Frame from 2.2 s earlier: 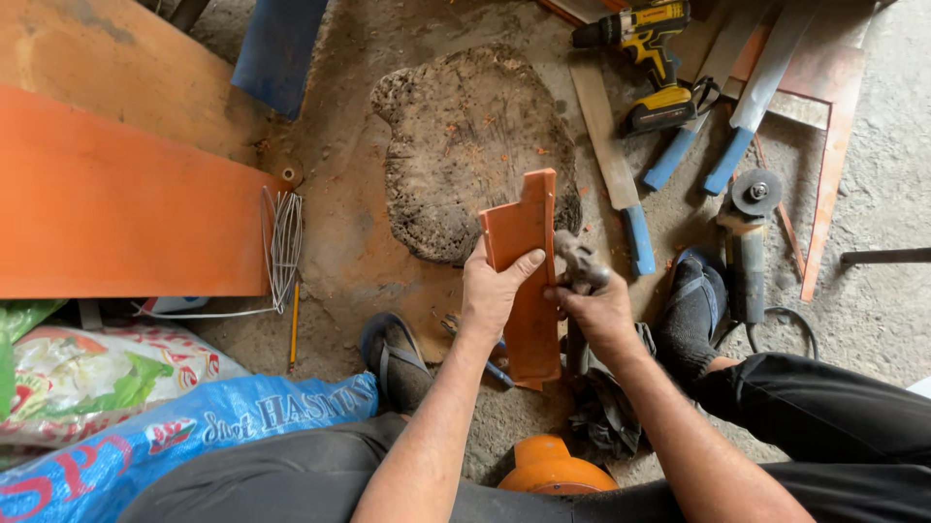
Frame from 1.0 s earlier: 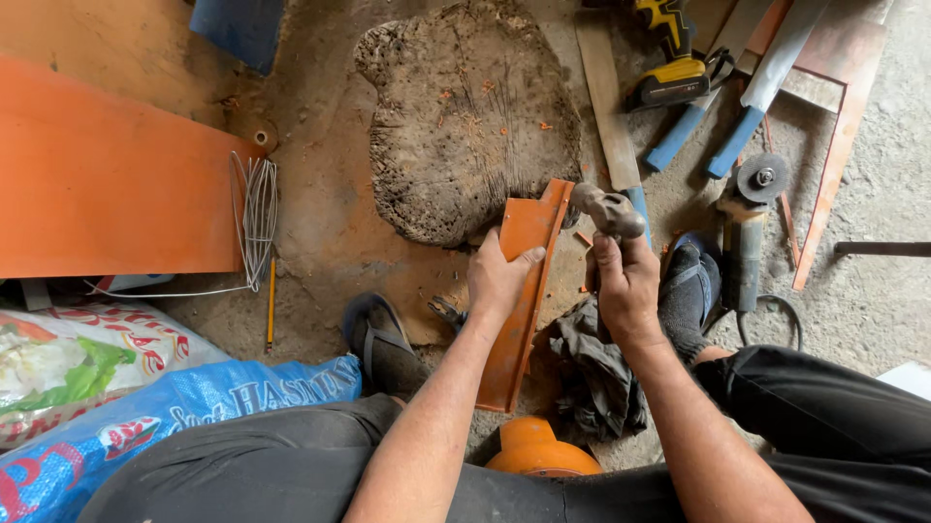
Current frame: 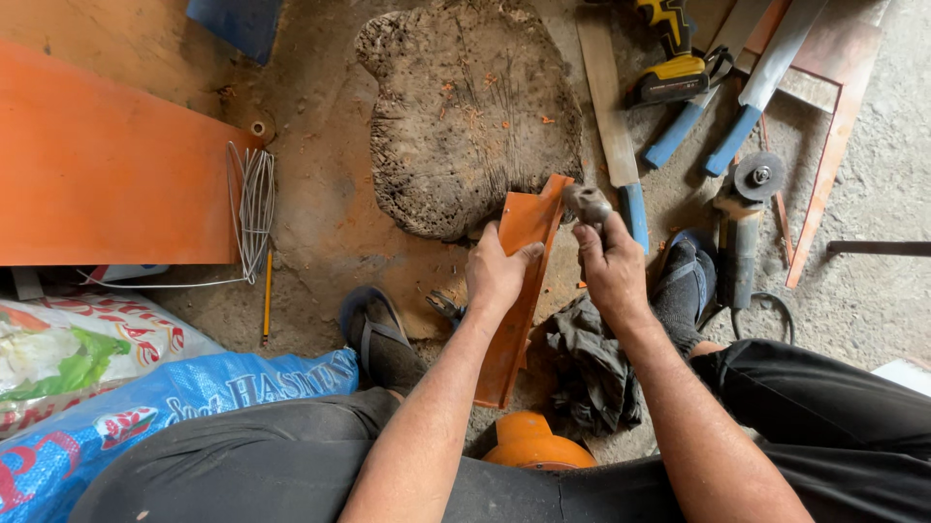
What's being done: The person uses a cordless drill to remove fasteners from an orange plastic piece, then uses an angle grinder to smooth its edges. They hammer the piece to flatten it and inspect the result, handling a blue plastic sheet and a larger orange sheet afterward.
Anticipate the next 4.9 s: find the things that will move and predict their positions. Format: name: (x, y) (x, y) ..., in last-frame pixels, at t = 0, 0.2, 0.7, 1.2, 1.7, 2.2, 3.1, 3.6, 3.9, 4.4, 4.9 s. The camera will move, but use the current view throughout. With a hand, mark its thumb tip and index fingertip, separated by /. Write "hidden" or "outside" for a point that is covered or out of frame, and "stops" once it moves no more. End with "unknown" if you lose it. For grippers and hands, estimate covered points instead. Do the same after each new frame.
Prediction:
long orange plastic piece with raised edges: (521, 291) (520, 291) (530, 282) (529, 279) (522, 280) (520, 279) (520, 280) (524, 251) (526, 250) (526, 294) (522, 296)
ball-peen hammer: (592, 237) (608, 234) (636, 239) (600, 250) (600, 250) (595, 246) (586, 239) (624, 258) (587, 272) (569, 298) (538, 300)
left hand: (541, 248)/(511, 238) (536, 242)/(495, 228) (551, 236)/(538, 231) (551, 226)/(535, 245) (554, 224)/(536, 245) (546, 224)/(533, 244) (550, 225)/(535, 244) (524, 202)/(512, 206) (523, 194)/(510, 158) (537, 213)/(530, 244) (508, 203)/(519, 211)
right hand: (582, 231)/(585, 219) (603, 223)/(602, 223) (631, 225)/(627, 219) (592, 238)/(589, 228) (593, 238)/(588, 230) (584, 232)/(584, 224) (575, 234)/(578, 228) (627, 230)/(626, 233) (576, 274)/(585, 269) (559, 287)/(572, 280) (557, 273)/(569, 263)

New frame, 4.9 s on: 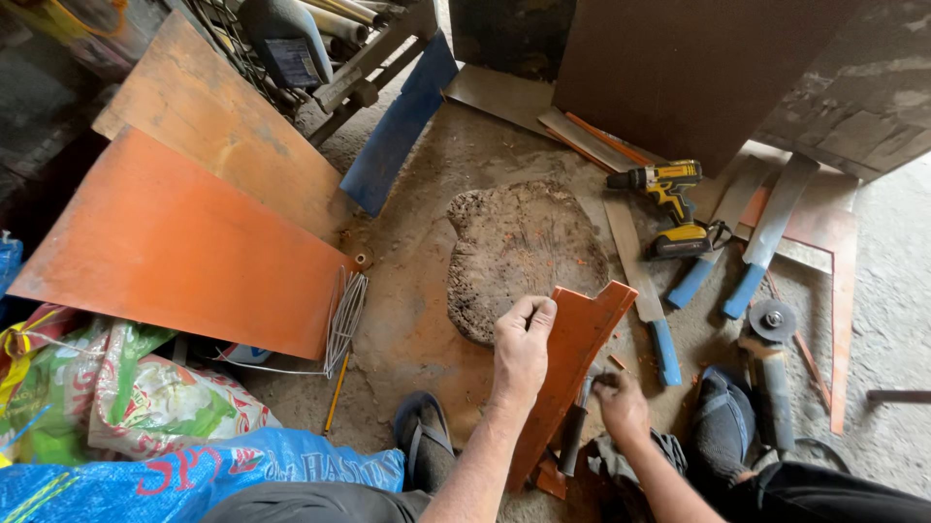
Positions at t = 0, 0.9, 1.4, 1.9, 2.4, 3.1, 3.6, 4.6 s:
long orange plastic piece with raised edges: (560, 375) (552, 340) (539, 292) (500, 304) (505, 302) (497, 306) (499, 301) (507, 324)
ball-peen hammer: (579, 411) (597, 437) stops
left hand: (549, 302)/(557, 310) (641, 348)/(632, 319) (513, 315)/(533, 297) (454, 304)/(534, 284) (459, 306)/(542, 288) (458, 307)/(530, 296) (456, 305)/(533, 289) (448, 294)/(490, 278)
right hand: (595, 386)/(606, 379) (639, 364)/(635, 341) (600, 368)/(596, 345) (555, 402)/(550, 374) (565, 391)/(548, 377) (544, 403)/(534, 386) (548, 405)/(538, 387) (546, 418)/(537, 402)

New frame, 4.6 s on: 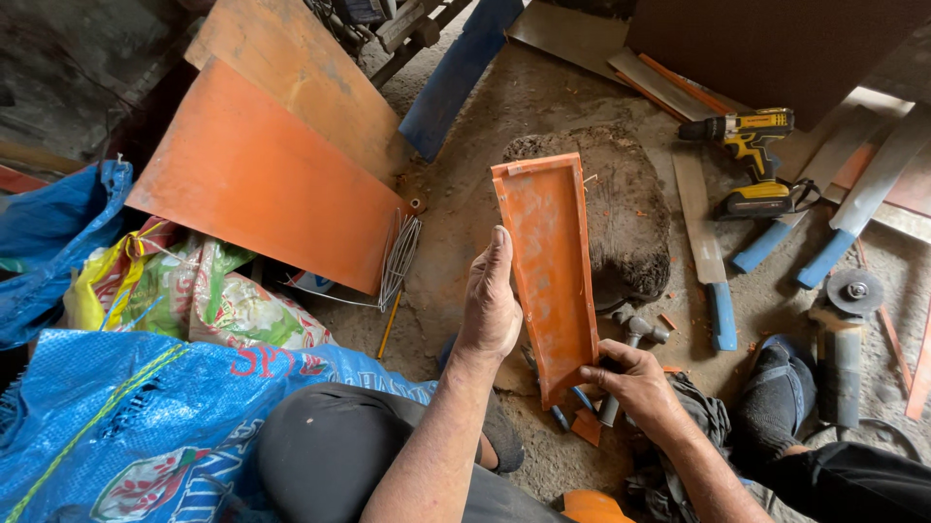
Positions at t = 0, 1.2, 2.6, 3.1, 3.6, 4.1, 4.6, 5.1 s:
long orange plastic piece with raised edges: (553, 273) (573, 260) (580, 238) (583, 236) (585, 237) (584, 239) (577, 243) (559, 256)
left hand: (497, 234)/(540, 222) (527, 249)/(565, 246) (540, 258)/(559, 254) (544, 259)/(560, 241) (541, 257)/(557, 238) (540, 256)/(558, 238) (537, 254)/(556, 241) (532, 263)/(547, 250)
right hand: (584, 370)/(577, 355) (599, 368)/(588, 344) (607, 350)/(594, 333) (607, 351)/(595, 331) (604, 351)/(593, 332) (604, 353)/(593, 336) (602, 354)/(593, 334) (610, 346)/(585, 340)

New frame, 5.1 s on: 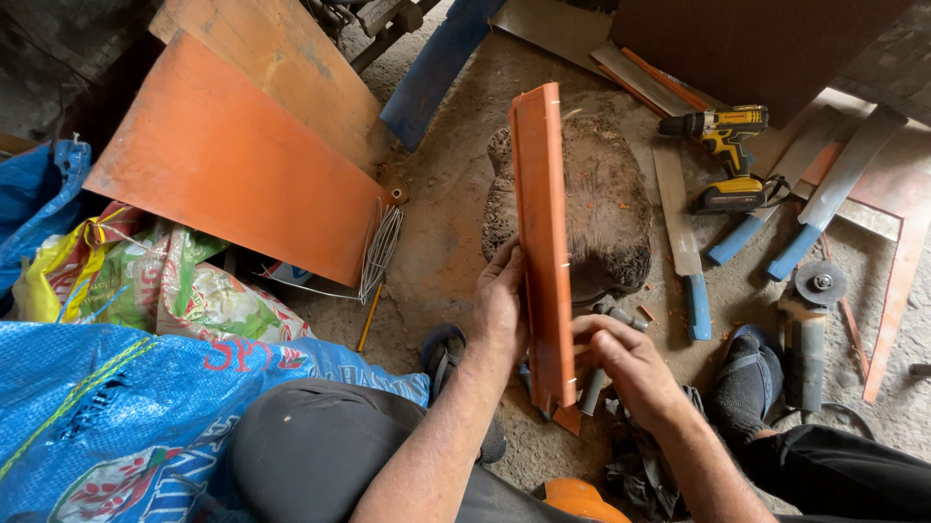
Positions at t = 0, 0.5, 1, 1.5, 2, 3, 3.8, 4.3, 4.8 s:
long orange plastic piece with raised edges: (543, 247) (515, 244) (538, 232) (533, 234) (508, 267) (505, 259) (517, 278) (517, 288) (504, 288)
machete with blue handle: (681, 237) (681, 237) (681, 237) (681, 237) (681, 237) (681, 237) (671, 225) (659, 207) (637, 165)
left hand: (515, 254)/(530, 241) (516, 247)/(538, 250) (499, 239)/(524, 232) (546, 253)/(532, 221) (528, 260)/(526, 260) (518, 249)/(524, 243) (538, 255)/(539, 250) (543, 254)/(541, 250) (516, 255)/(511, 250)
right hand: (593, 338)/(567, 332) (559, 371)/(544, 343) (571, 356)/(562, 332) (575, 360)/(576, 351) (552, 363)/(553, 349) (615, 316)/(615, 314) (679, 312)/(703, 289) (677, 299)/(694, 274) (659, 257)/(684, 233)

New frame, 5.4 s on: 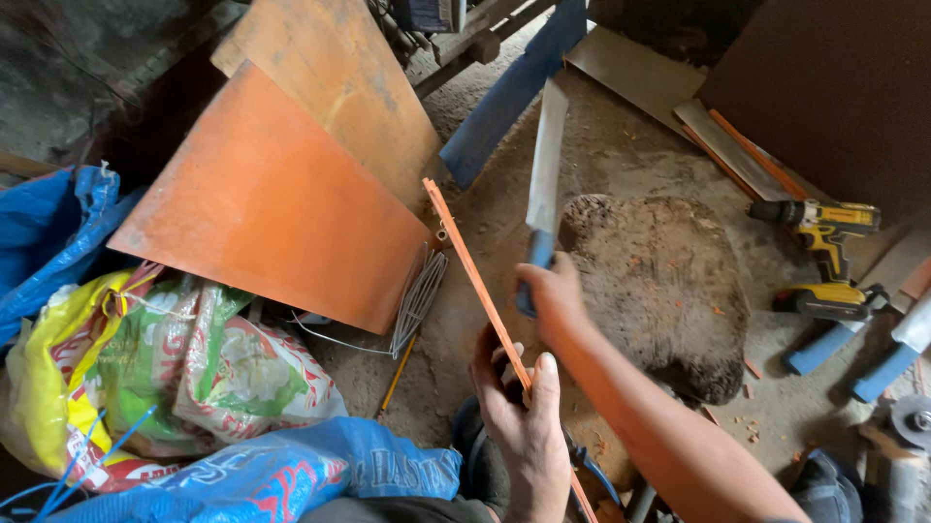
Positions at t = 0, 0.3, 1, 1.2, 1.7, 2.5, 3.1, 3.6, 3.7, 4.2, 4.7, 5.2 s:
long orange plastic piece with raised edges: (512, 353) (498, 342) (554, 344) (576, 333) (595, 331) stops
machete with blue handle: (543, 196) (509, 214) (503, 226) stops
blue plastic sheet: (512, 90) (512, 90) (512, 90) (512, 90) (512, 90) (508, 110) (659, 236) (707, 309) (682, 322) (651, 353) (657, 361) (713, 373)
left hand: (546, 361)/(499, 328) (535, 361)/(487, 330) (607, 381)/(568, 340) (646, 377)/(593, 333) (599, 255)/(565, 228) (455, 157)/(450, 155) (546, 342)/(547, 355) (652, 426)/(646, 395) (655, 397)/(643, 348) (653, 380)/(647, 346) (647, 384)/(645, 353) (700, 417)/(625, 326)
right hand: (521, 269)/(534, 260) (481, 260)/(498, 258) (683, 309)/(720, 282) (692, 323)/(728, 293) (696, 338)/(723, 308) (680, 329)/(702, 298) (713, 335)/(663, 327) (700, 492)/(679, 426) (688, 508)/(655, 452) (665, 482)/(634, 433) (693, 433)/(665, 400) (706, 482)/(709, 458)

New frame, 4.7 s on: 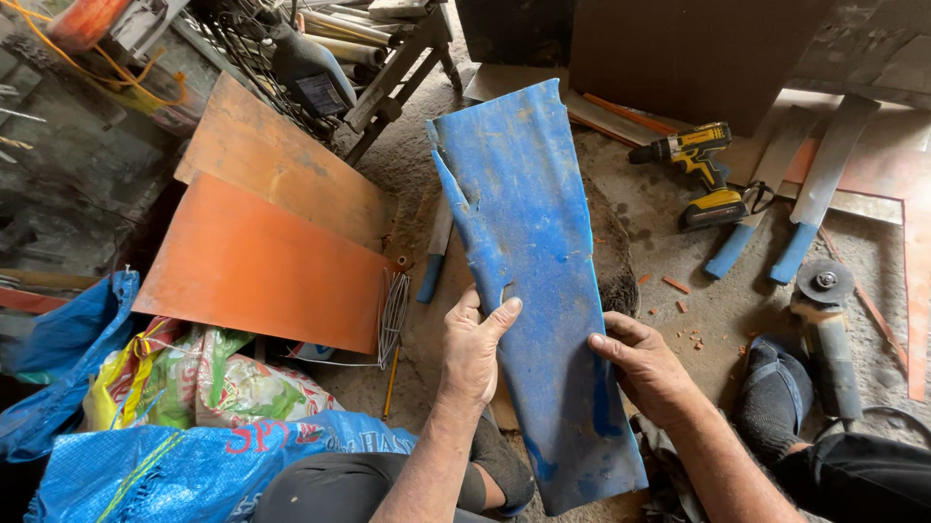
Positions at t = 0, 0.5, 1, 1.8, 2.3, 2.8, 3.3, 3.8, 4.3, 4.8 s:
blue plastic sheet: (540, 291) (551, 283) (533, 281) (496, 274) (510, 263) (542, 248) (485, 290) (469, 299) (551, 259) (478, 180)
left hand: (515, 305)/(512, 285) (537, 311)/(474, 268) (514, 307)/(511, 288) (481, 297)/(478, 274) (541, 327)/(525, 302) (557, 332)/(536, 310) (500, 307)/(527, 298) (478, 310)/(524, 289) (521, 316)/(529, 307) (469, 279)/(459, 265)
right hand: (595, 338)/(583, 324) (585, 364)/(581, 345) (550, 385)/(554, 359) (606, 346)/(602, 328) (587, 353)/(587, 327) (578, 363)/(580, 344) (557, 374)/(542, 384) (526, 397)/(512, 386) (602, 320)/(595, 306) (616, 269)/(611, 263)

